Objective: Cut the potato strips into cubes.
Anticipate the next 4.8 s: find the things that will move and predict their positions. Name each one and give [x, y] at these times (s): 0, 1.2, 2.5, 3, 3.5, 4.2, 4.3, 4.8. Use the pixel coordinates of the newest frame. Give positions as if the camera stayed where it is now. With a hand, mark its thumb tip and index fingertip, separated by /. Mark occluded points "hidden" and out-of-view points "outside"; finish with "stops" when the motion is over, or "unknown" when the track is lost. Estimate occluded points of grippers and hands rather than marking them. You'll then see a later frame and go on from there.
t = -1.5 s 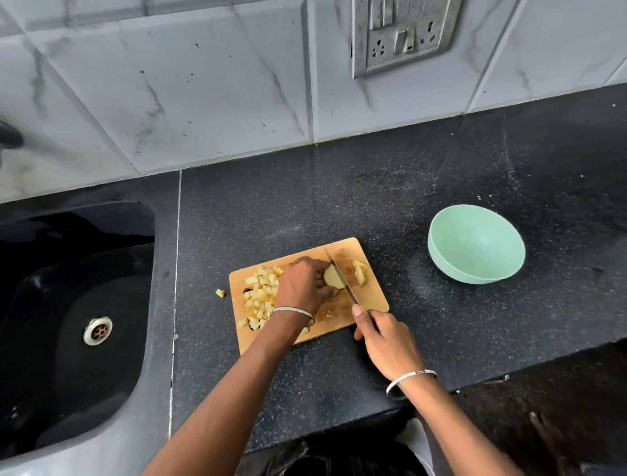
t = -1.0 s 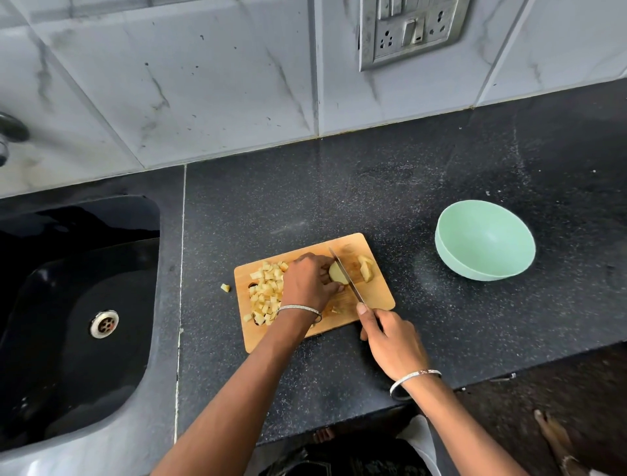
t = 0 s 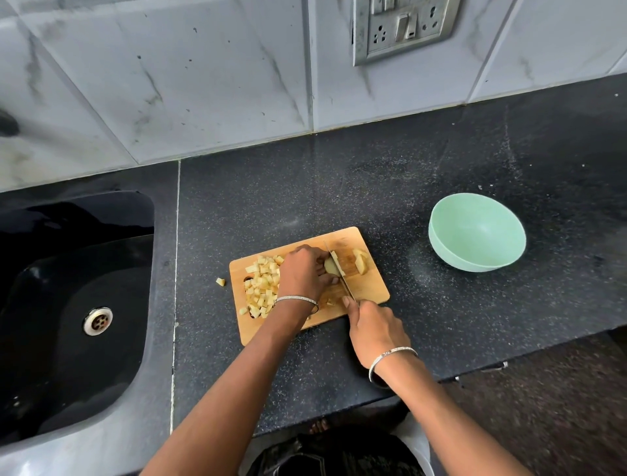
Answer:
black-handled kitchen knife: [351, 295] [350, 300] [362, 300] [325, 302] [367, 280] [384, 282] [382, 284] [385, 279]
potato slice in strips: [334, 265] [334, 266] [335, 269] [312, 274] hidden hidden hidden hidden
left hand: [337, 279]/[327, 254] [330, 276]/[324, 261] [322, 270]/[324, 264] [292, 255]/[298, 244] [330, 275]/[321, 267] [367, 274]/[354, 247] [365, 275]/[354, 250] [368, 270]/[361, 248]
right hand: [348, 293]/[356, 312] [351, 301]/[357, 323] [364, 300]/[370, 324] [328, 305]/[334, 333] [369, 283]/[366, 311] [389, 286]/[383, 314] [385, 289]/[382, 318] [388, 284]/[383, 314]

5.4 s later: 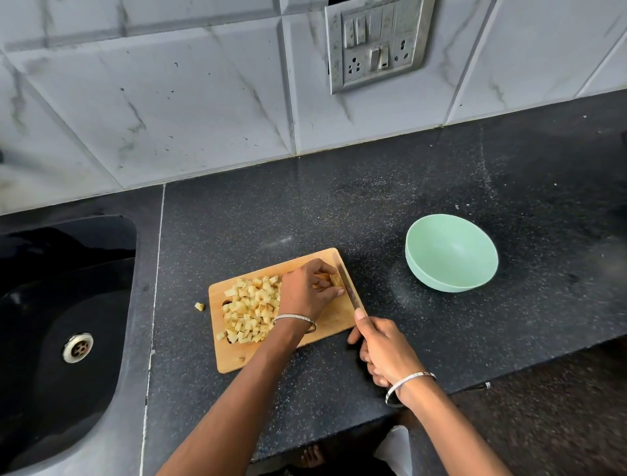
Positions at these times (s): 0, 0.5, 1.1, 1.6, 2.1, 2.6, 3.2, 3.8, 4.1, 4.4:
black-handled kitchen knife: [357, 304] [355, 304] [353, 302] [344, 310] [348, 305] [346, 305] [348, 309] [347, 307] stops
left hand: [344, 292]/[335, 276] [340, 293]/[329, 277] [330, 301]/[322, 276] [333, 301]/[324, 270] [329, 293]/[328, 267] [316, 276]/[319, 268] [320, 279]/[325, 266] [332, 300]/[320, 271] [329, 295]/[316, 285] [332, 294]/[320, 273]
right hand: [358, 306]/[355, 340] [359, 306]/[357, 342] [355, 305]/[354, 341] [345, 311]/[344, 344] [350, 308]/[347, 341] [349, 309]/[347, 341] [350, 313]/[348, 343] [350, 308]/[348, 337] [350, 308]/[349, 338] [345, 308]/[345, 339]

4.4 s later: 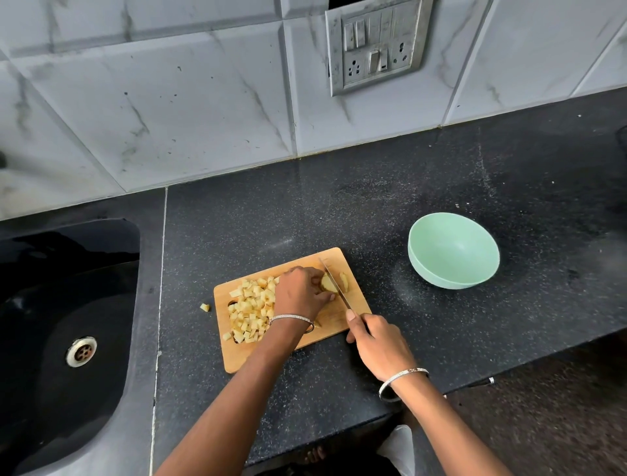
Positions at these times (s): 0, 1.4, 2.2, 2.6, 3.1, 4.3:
black-handled kitchen knife: [348, 305] [360, 327] [347, 314] [344, 312] [361, 335] [349, 305]
potato slice: [329, 283] [327, 283] [328, 283] [328, 283] [326, 284] [295, 291]
left hand: [336, 294]/[324, 273] [330, 297]/[330, 282] [326, 293]/[322, 279] [323, 292]/[322, 284] [320, 292]/[318, 279] [305, 285]/[308, 272]
right hand: [351, 307]/[351, 338] [368, 331]/[379, 355] [350, 313]/[360, 341] [348, 311]/[359, 331] [372, 338]/[384, 363] [353, 309]/[353, 340]

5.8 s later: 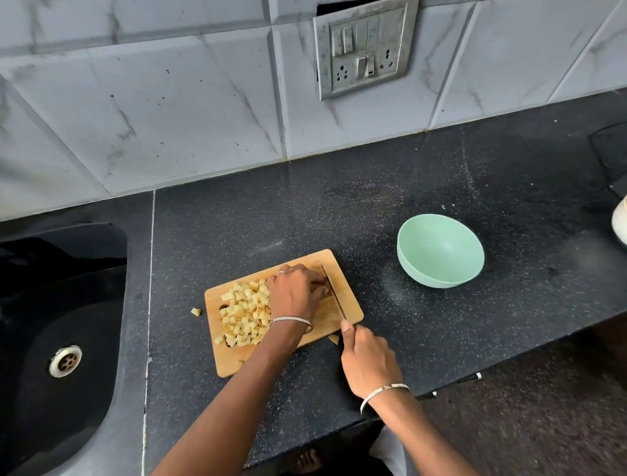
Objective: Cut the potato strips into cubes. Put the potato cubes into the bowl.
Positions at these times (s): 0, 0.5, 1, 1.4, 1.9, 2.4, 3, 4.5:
black-handled kitchen knife: [342, 313] [338, 311] [357, 312] [351, 309] [347, 299] [330, 310] [370, 286] [361, 281]
small potato end piece: [324, 286] [324, 285] [328, 286] [328, 290] [301, 285] hidden hidden hidden
handful of potato cubes: [246, 312] [246, 312] [246, 312] [246, 312] [246, 312] [246, 312] [277, 313] [258, 311]
left hand: [325, 284]/[325, 276] [320, 282]/[321, 281] [315, 281]/[319, 282] [332, 286]/[327, 275] [310, 288]/[309, 281] [311, 284]/[314, 285] [293, 285]/[280, 290] [223, 312]/[219, 310]
right hand: [347, 316]/[346, 339] [342, 315]/[347, 338] [362, 317]/[361, 344] [354, 308]/[354, 346] [351, 299]/[346, 335] [334, 305]/[328, 342] [373, 291]/[384, 298] [325, 338]/[324, 332]

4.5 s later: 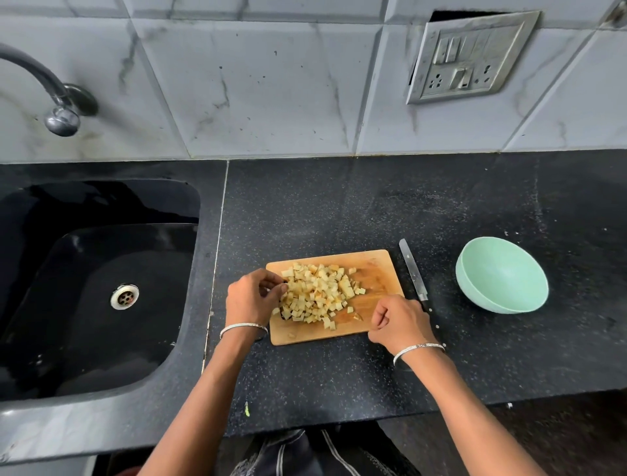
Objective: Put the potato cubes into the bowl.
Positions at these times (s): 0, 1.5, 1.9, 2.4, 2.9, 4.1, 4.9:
handful of potato cubes: [316, 292] [320, 288] [324, 286] [333, 275] [342, 276] [485, 261] [481, 281]
left hand: [285, 287]/[282, 284] [314, 316]/[301, 266] [324, 310]/[312, 263] [334, 299]/[323, 259] [342, 295]/[338, 263] [498, 280]/[489, 254] [406, 251]/[403, 243]
right hand: [374, 332]/[376, 326] [324, 319]/[325, 263] [325, 314]/[329, 264] [338, 297]/[335, 270] [349, 303]/[344, 283] [503, 288]/[498, 273] [452, 251]/[447, 254]

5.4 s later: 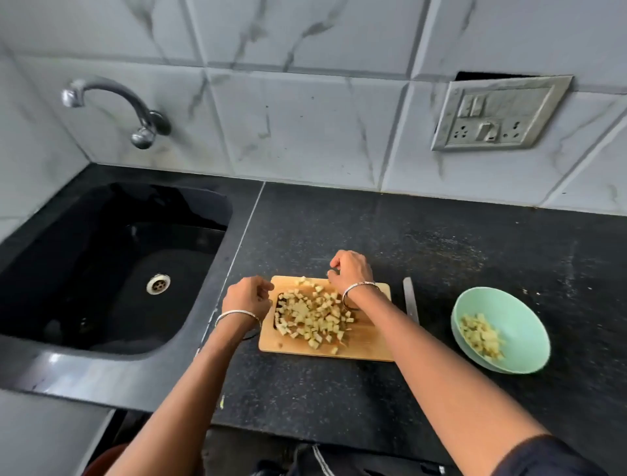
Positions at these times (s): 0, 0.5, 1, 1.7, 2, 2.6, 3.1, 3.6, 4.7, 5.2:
left hand: [267, 302]/[273, 291] [275, 295]/[278, 282] [299, 290]/[305, 281] [295, 284]/[297, 276] [283, 295]/[286, 282] [302, 320]/[300, 292] [303, 318]/[300, 292] [301, 313]/[298, 284] [304, 340]/[309, 286] [311, 336]/[313, 289]
right hand: [333, 271]/[332, 268] [325, 270]/[318, 276] [345, 274]/[336, 274] [316, 274]/[311, 269] [323, 283]/[321, 280] [314, 273]/[318, 270] [317, 272]/[317, 269] [337, 284]/[342, 288] [315, 354]/[331, 295] [311, 331]/[325, 290]

